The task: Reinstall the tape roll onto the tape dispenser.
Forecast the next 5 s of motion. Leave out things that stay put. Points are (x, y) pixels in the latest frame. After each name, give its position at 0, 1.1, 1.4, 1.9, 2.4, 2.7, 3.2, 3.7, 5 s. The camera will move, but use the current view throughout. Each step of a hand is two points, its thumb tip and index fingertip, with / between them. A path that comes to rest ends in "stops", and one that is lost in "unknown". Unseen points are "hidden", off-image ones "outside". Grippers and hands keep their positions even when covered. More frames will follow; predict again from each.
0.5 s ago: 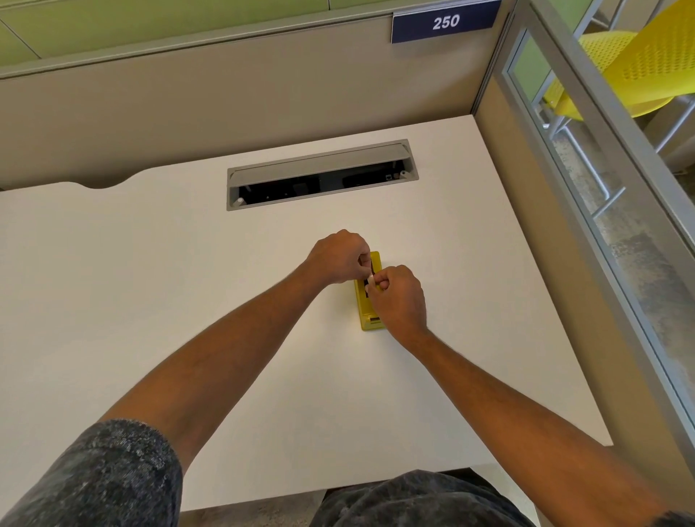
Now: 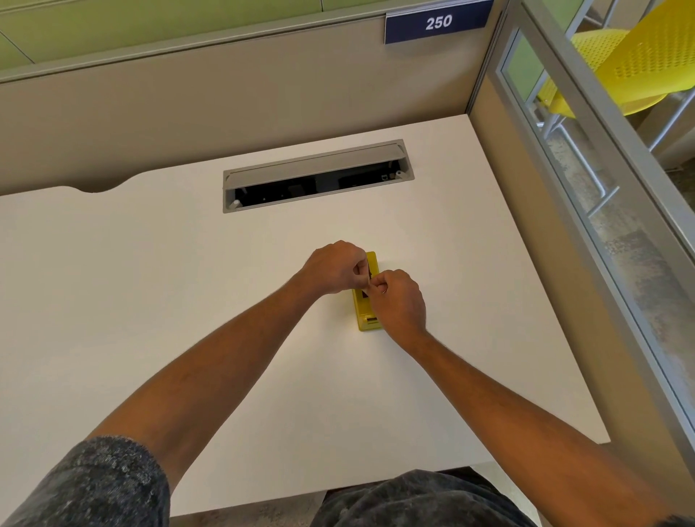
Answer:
left hand: (359, 280)/(356, 282) (368, 290)/(365, 290) (369, 305)/(370, 303) (367, 328)/(357, 312) (365, 327)/(359, 320) (365, 329)/(358, 322) (367, 327)/(359, 320) (368, 327)/(363, 318) (371, 312)/(366, 320)
right hand: (370, 281)/(374, 288) (371, 287)/(376, 299) (371, 291)/(376, 299) (370, 296)/(375, 303) (372, 303)/(375, 308) (374, 309)/(378, 314) (375, 314)/(379, 320) (375, 323)/(377, 327) (378, 331)/(378, 337)

